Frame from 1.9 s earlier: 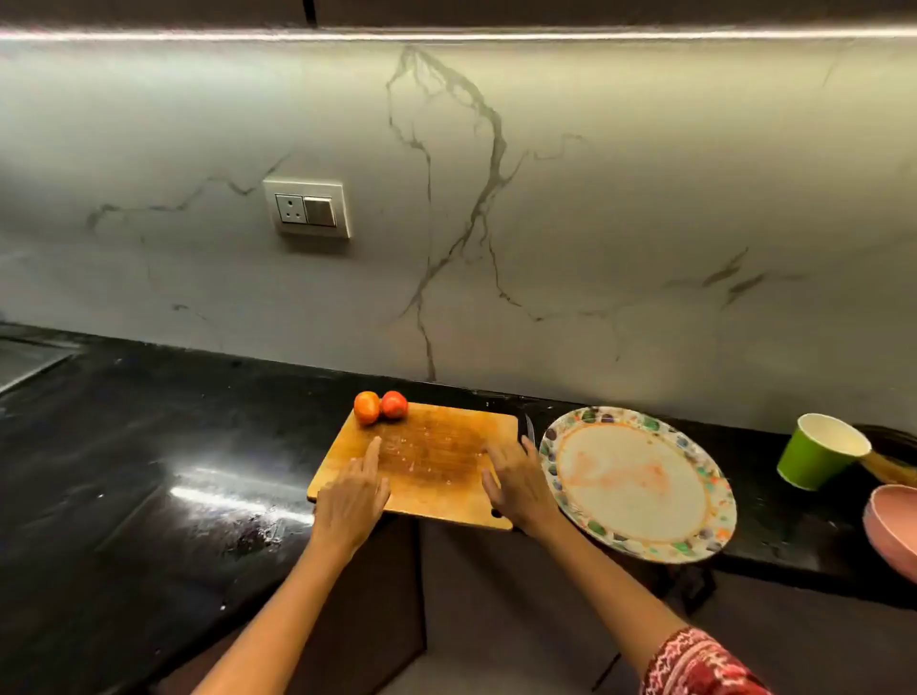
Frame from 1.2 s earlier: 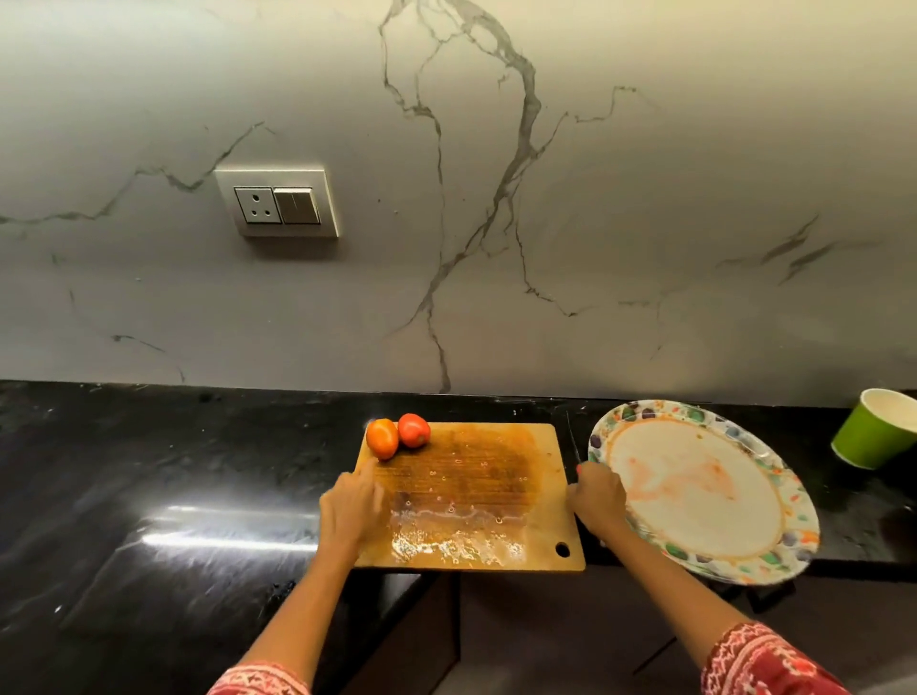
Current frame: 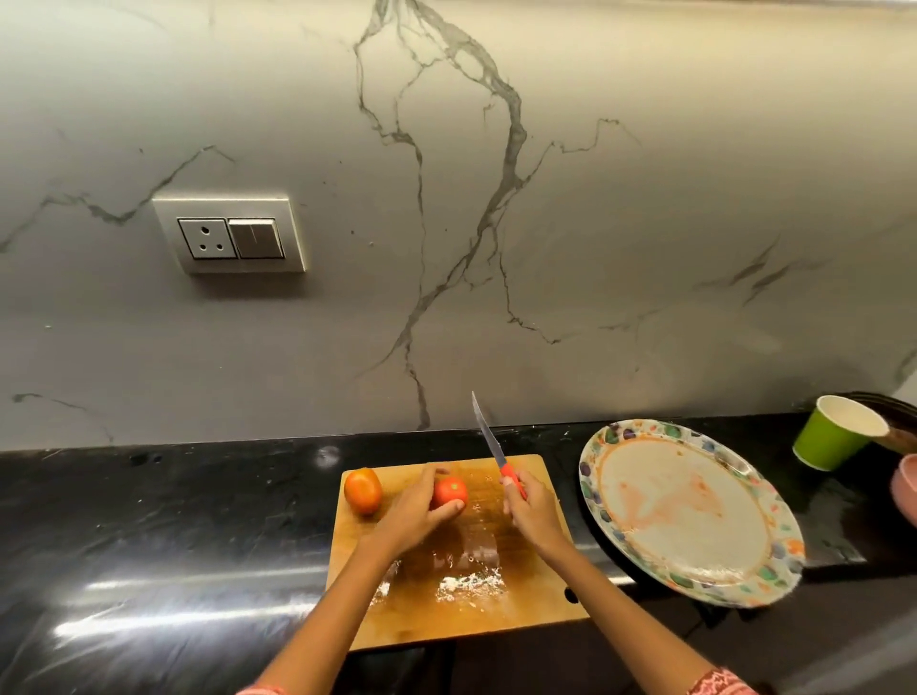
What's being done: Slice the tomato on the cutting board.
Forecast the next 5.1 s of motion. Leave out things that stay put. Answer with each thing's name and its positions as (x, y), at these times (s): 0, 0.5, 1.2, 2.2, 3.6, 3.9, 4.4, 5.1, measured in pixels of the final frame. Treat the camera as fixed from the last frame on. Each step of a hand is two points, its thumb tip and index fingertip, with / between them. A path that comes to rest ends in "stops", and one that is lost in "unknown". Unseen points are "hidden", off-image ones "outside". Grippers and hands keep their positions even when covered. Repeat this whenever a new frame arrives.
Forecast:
red tomato: (449, 493) (450, 532) stops
knife with red handle: (499, 454) (501, 523) (477, 540) (472, 531) (475, 535) (476, 536) (506, 529) (480, 534)
left hand: (464, 500)/(452, 468) (455, 543)/(452, 514) (456, 537)/(447, 503) (464, 535)/(451, 504) stops
right hand: (505, 478)/(496, 490) (503, 545)/(505, 563) (489, 569)/(483, 563) (470, 617)/(479, 587) (491, 560)/(482, 553) (490, 559)/(483, 552) (519, 549)/(512, 544) (489, 560)/(486, 542)

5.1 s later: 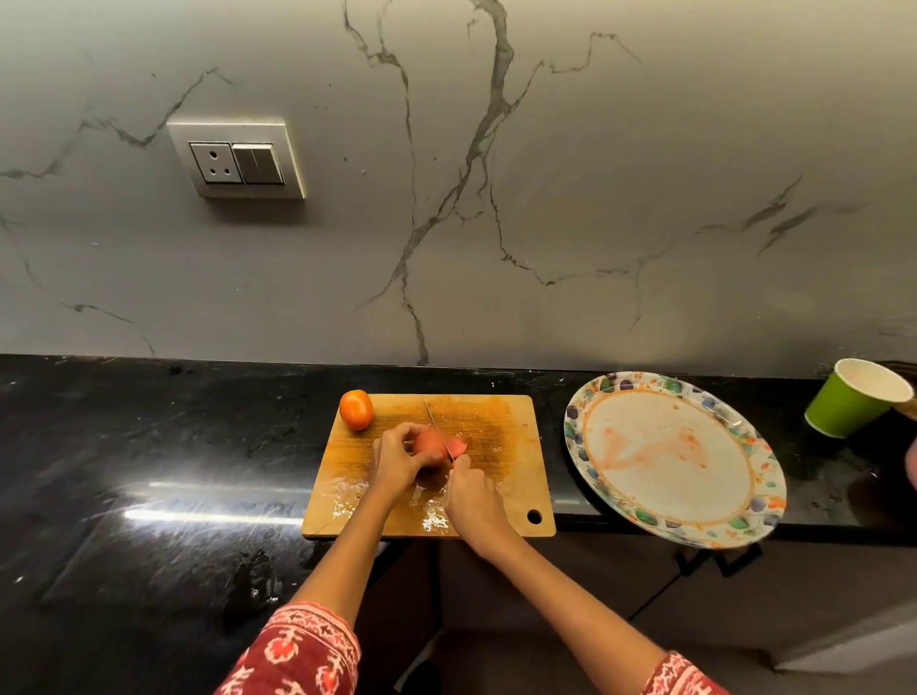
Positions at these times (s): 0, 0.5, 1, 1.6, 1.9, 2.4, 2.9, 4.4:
knife with red handle: (446, 449) (443, 436) (445, 442) (444, 445) (448, 455) (448, 452) (462, 474) (448, 451)
right hand: (455, 474)/(457, 461) (449, 470)/(456, 445) (454, 471)/(457, 447) (451, 471)/(459, 448) (461, 476)/(459, 469) (453, 479)/(457, 465) (481, 495)/(480, 494) (454, 480)/(457, 473)

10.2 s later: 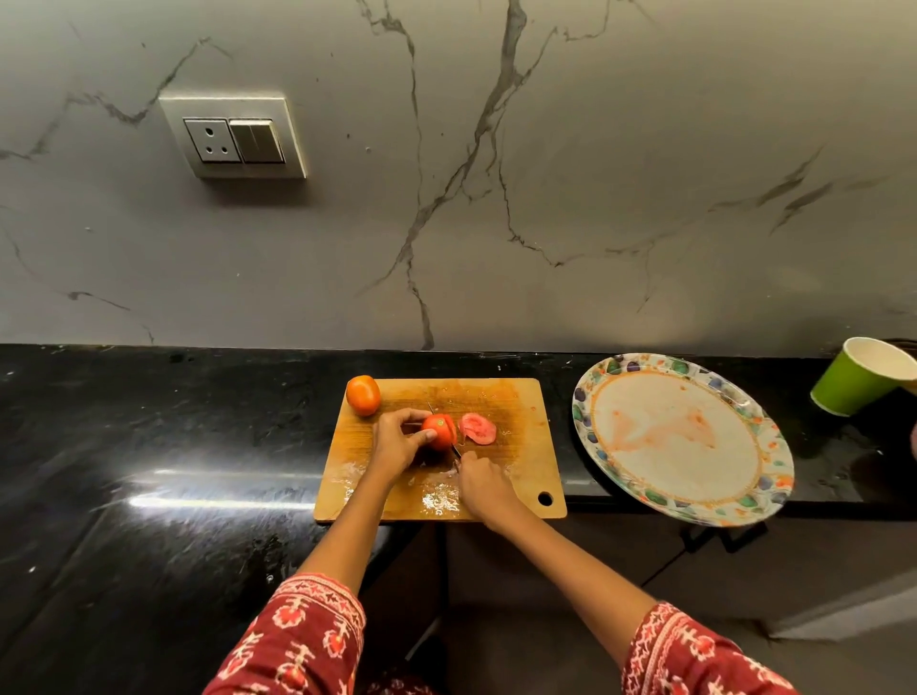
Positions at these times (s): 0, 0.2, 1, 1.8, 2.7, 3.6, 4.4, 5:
knife with red handle: (456, 449) (462, 466) (454, 442) (453, 440) (449, 433) (451, 440) (454, 441) (464, 465)
right hand: (472, 469)/(470, 465) (488, 486)/(479, 480) (467, 468)/(469, 457) (469, 469)/(469, 454) (459, 458)/(461, 449) (463, 465)/(461, 458) (459, 462)/(461, 443) (497, 503)/(486, 482)

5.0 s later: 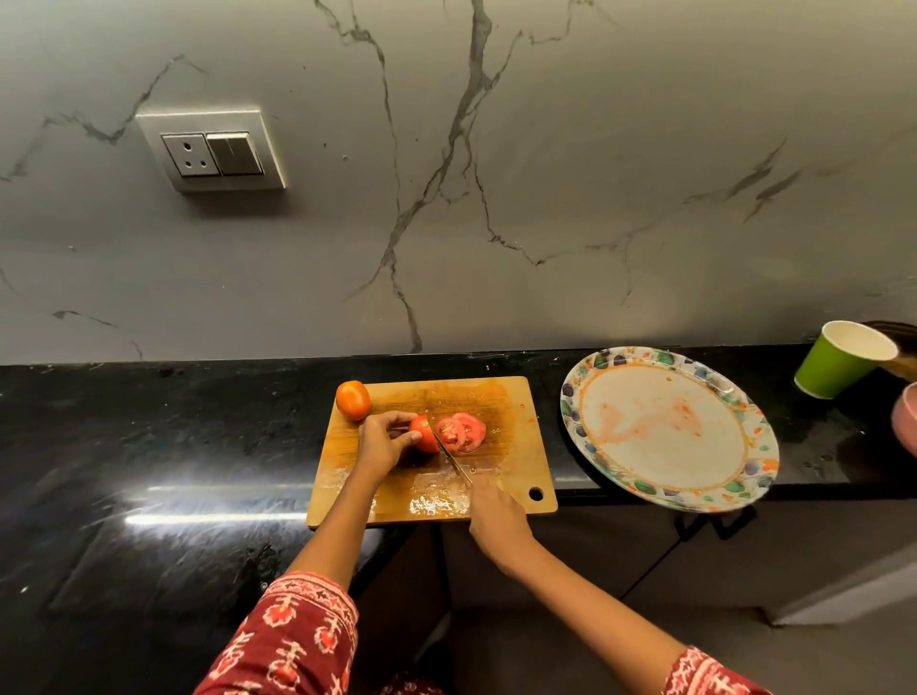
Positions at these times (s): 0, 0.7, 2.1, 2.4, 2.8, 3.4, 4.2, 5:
knife with red handle: (454, 464) (439, 437) (430, 431) (439, 447) (440, 446) (456, 462) (451, 426) (438, 439)
right hand: (488, 500)/(477, 480) (450, 461)/(453, 456) (439, 449)/(442, 446) (446, 468)/(449, 463) (450, 459)/(449, 451) (480, 484)/(477, 483) (464, 446)/(461, 469) (448, 459)/(452, 458)

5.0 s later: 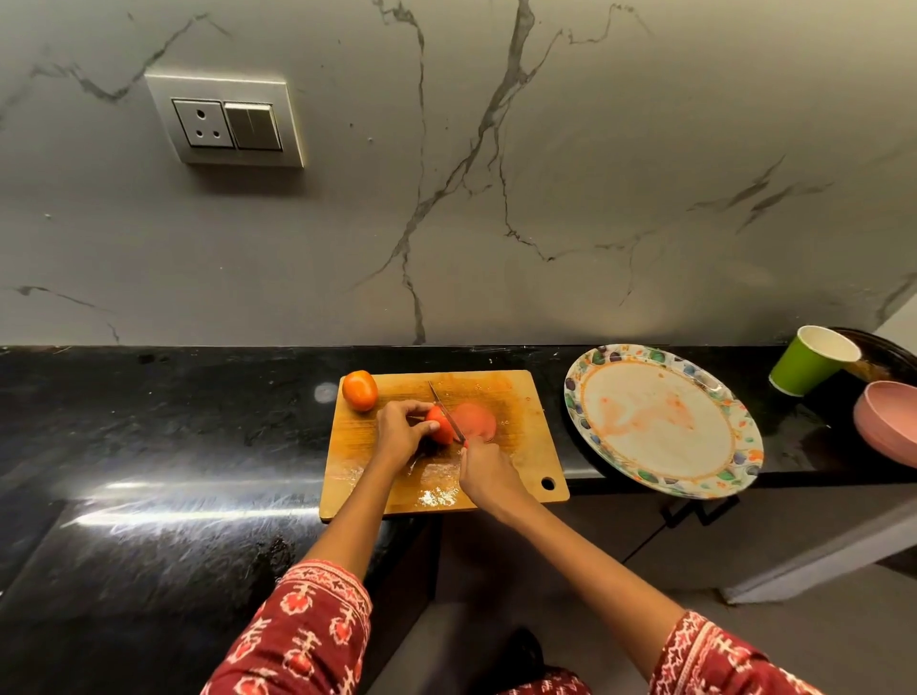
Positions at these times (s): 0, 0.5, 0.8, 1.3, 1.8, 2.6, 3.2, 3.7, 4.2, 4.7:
knife with red handle: (456, 430) (444, 417) (449, 425) (446, 420) (445, 424) (448, 431) (455, 459) (457, 460) (467, 449) (459, 433)
right hand: (467, 450)/(468, 449) (453, 442)/(455, 434) (460, 445)/(460, 442) (457, 436)/(459, 430) (457, 448)/(455, 448) (456, 456)/(455, 447) (477, 477)/(470, 471) (478, 485)/(476, 467) (484, 472)/(483, 494) (468, 448)/(468, 457)

